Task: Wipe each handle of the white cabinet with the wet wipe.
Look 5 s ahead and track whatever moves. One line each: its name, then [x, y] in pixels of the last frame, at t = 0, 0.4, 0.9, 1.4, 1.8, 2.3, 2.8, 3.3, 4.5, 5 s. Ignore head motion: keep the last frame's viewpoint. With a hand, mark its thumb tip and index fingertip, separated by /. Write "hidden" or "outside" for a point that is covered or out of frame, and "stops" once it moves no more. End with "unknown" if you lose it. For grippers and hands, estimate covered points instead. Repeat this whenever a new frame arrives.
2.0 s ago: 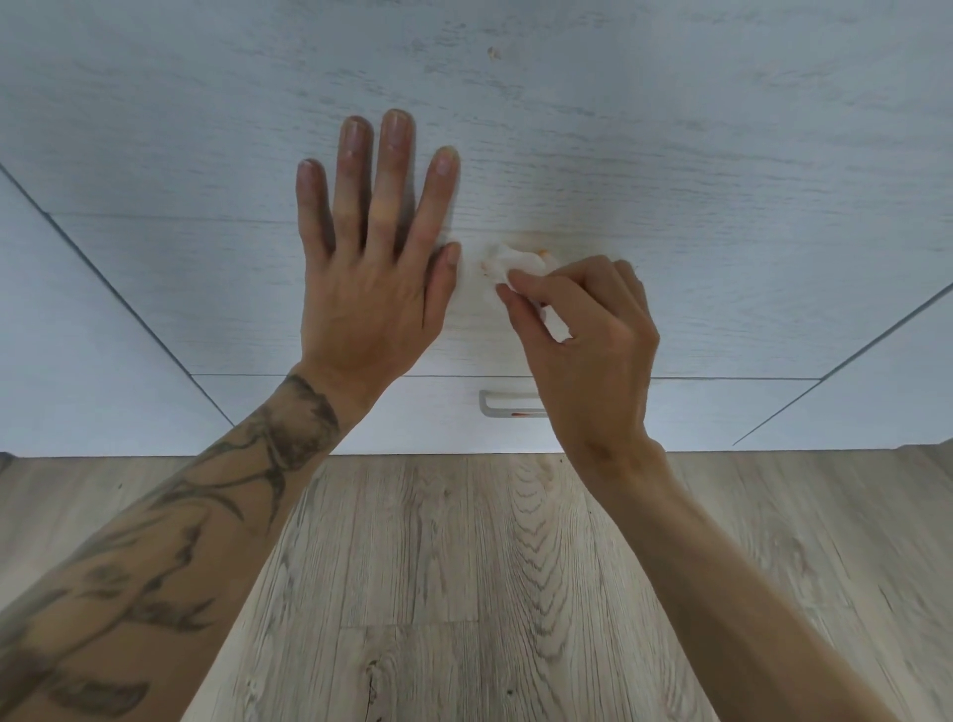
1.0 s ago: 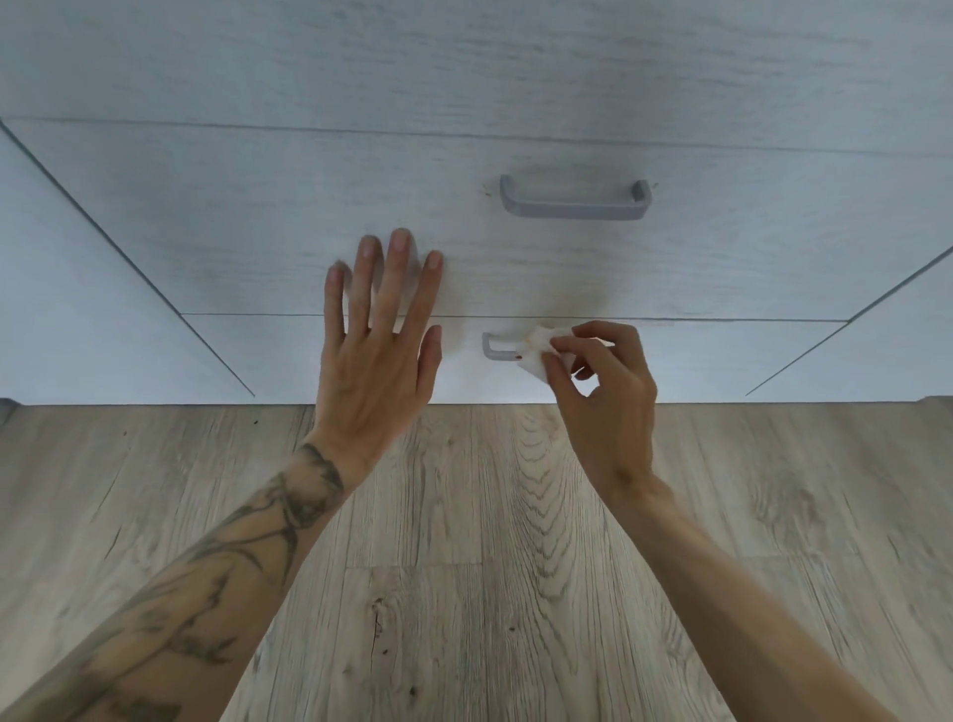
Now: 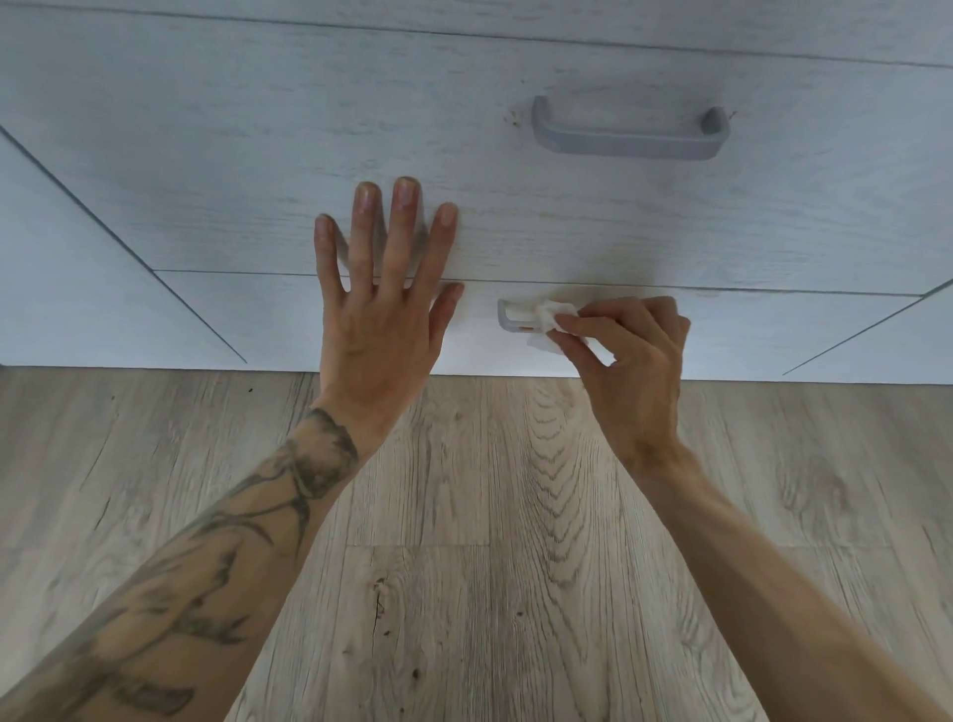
white wet wipe: [549, 322] [554, 319] [509, 313] [508, 313] [497, 309] [495, 313] [501, 315] [483, 317] [607, 312] [601, 318]
right hand: [557, 333]/[564, 322] [565, 321]/[574, 316] [515, 326]/[520, 319] [511, 320]/[525, 326] [506, 311]/[506, 318] [510, 315]/[509, 321] [521, 333]/[515, 329] [509, 326]/[503, 309] [608, 330]/[613, 310] [605, 335]/[613, 317]

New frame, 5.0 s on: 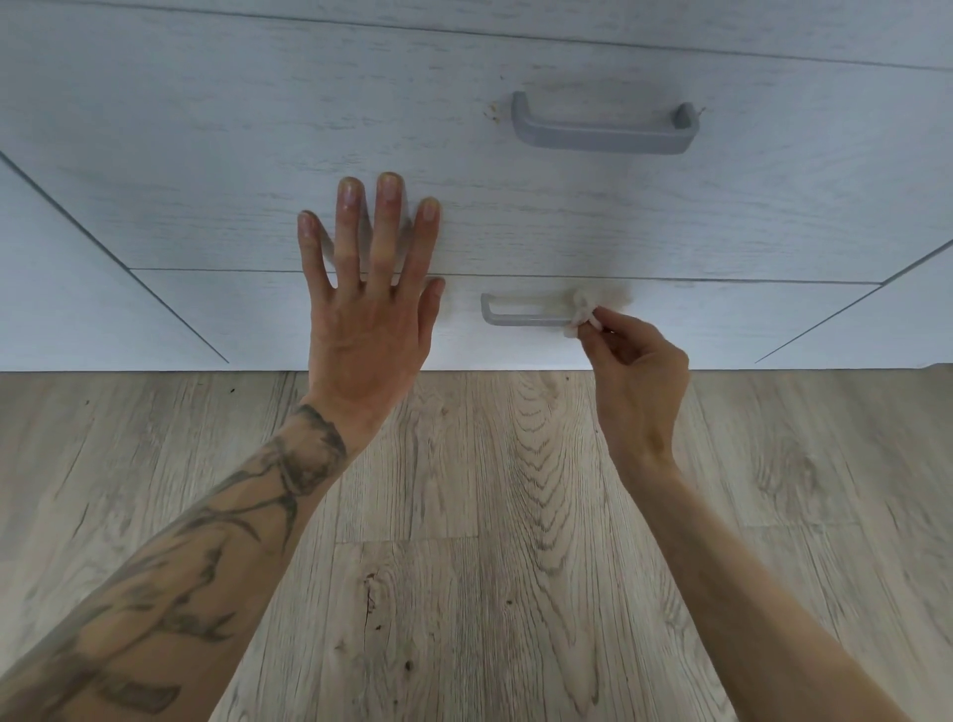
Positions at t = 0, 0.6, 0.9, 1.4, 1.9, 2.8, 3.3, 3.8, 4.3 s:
white wet wipe: [582, 310] [498, 312] [459, 301] [547, 330] [532, 292] hidden hidden hidden hidden
left hand: [433, 275]/[404, 202] [430, 276]/[404, 201] [425, 275]/[402, 204] [421, 278]/[401, 201] [370, 315]/[365, 211] unknown
right hand: [587, 326]/[593, 308] [520, 327]/[520, 310] [481, 306]/[479, 303] [573, 335]/[572, 321] [560, 294]/[562, 271] unknown

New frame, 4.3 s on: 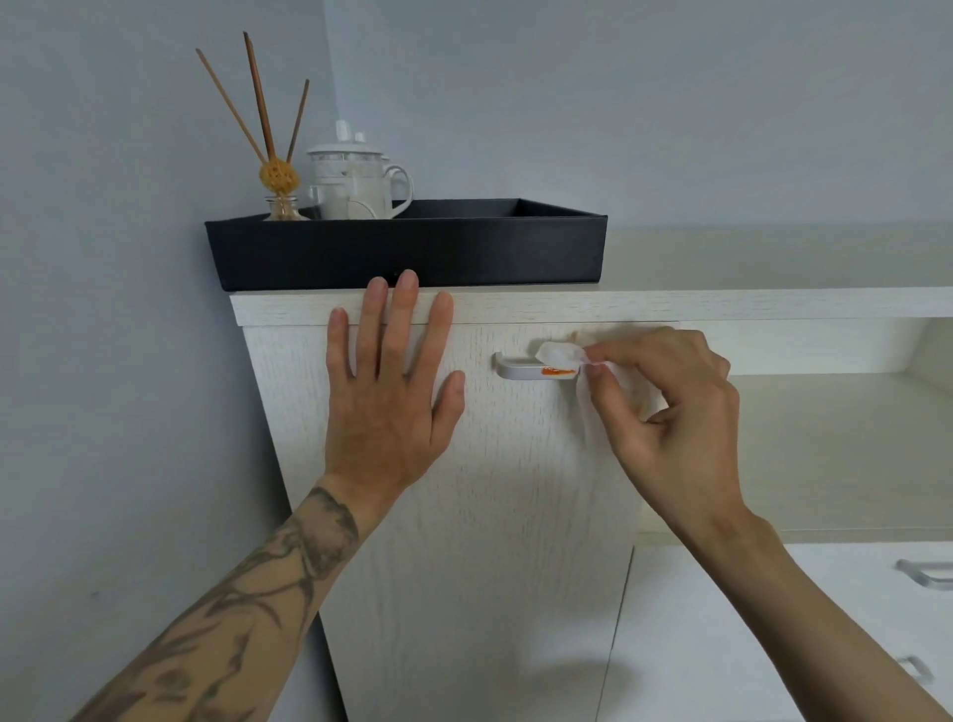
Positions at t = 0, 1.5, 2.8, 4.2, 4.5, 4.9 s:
white wet wipe: [575, 365] [535, 388] [591, 377] [479, 380] [477, 380] [479, 368]
right hand: [596, 368]/[584, 360] [549, 369]/[545, 354] [613, 354]/[608, 352] [498, 351]/[497, 352] [496, 353]/[495, 353] [506, 359]/[506, 359]

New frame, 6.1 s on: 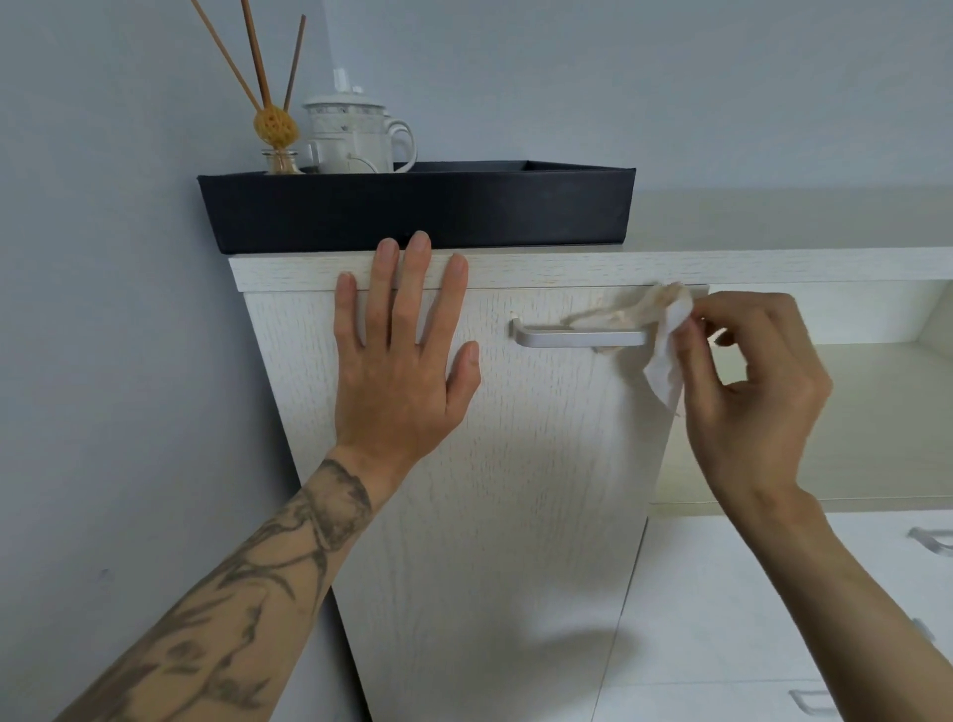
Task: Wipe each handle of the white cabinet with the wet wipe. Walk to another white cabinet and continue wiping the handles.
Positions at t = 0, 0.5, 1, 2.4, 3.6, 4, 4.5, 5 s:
white wet wipe: [660, 327] [628, 345] [627, 341] [612, 346] hidden hidden hidden hidden
right hand: [698, 322]/[687, 324] [657, 345]/[653, 330] [647, 354]/[653, 322] [651, 345]/[647, 332] unknown

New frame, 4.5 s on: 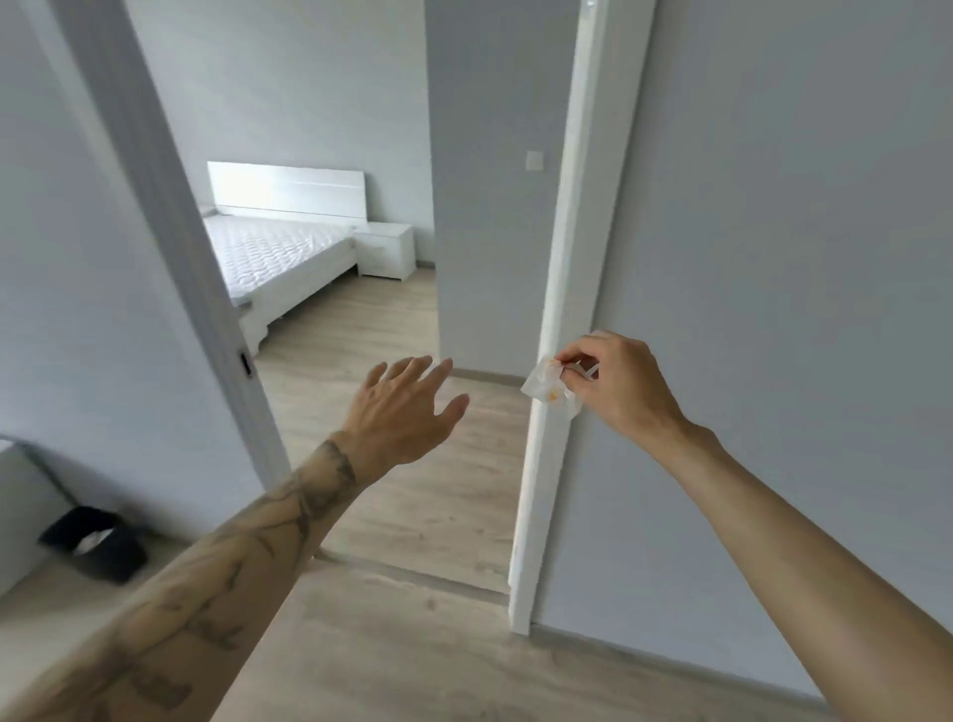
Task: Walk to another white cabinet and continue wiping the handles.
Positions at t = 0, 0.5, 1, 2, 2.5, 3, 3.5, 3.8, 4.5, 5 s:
white wet wipe: [549, 384] outside outside outside outside outside outside outside outside outside
left hand: [467, 393]/[450, 353] outside outside outside outside outside outside outside stops
right hand: [569, 375]/[557, 370] outside outside outside outside outside outside outside outside outside

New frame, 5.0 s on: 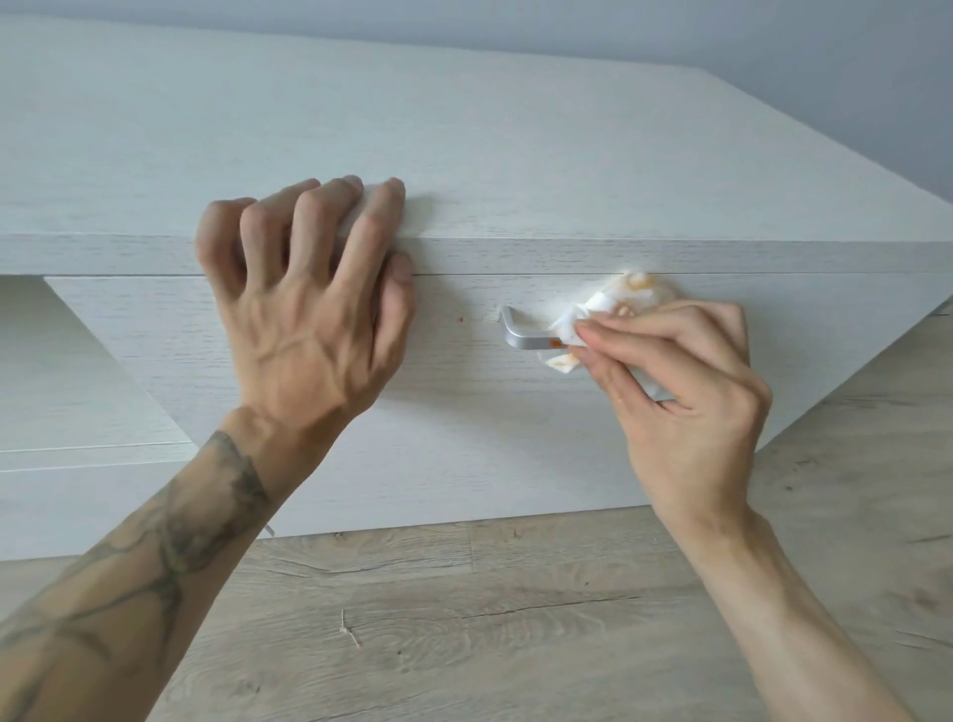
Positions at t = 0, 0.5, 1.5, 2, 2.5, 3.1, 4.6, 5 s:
white wet wipe: [590, 316] [586, 316] [521, 308] [538, 318] [594, 372] [492, 338] [509, 329] [551, 347]
right hand: [585, 342]/[590, 324] [586, 339]/[588, 321] [520, 336]/[517, 331] [537, 342]/[530, 339] [624, 348]/[626, 324] [520, 326]/[511, 321] [515, 327]/[513, 325] [580, 338]/[578, 331]

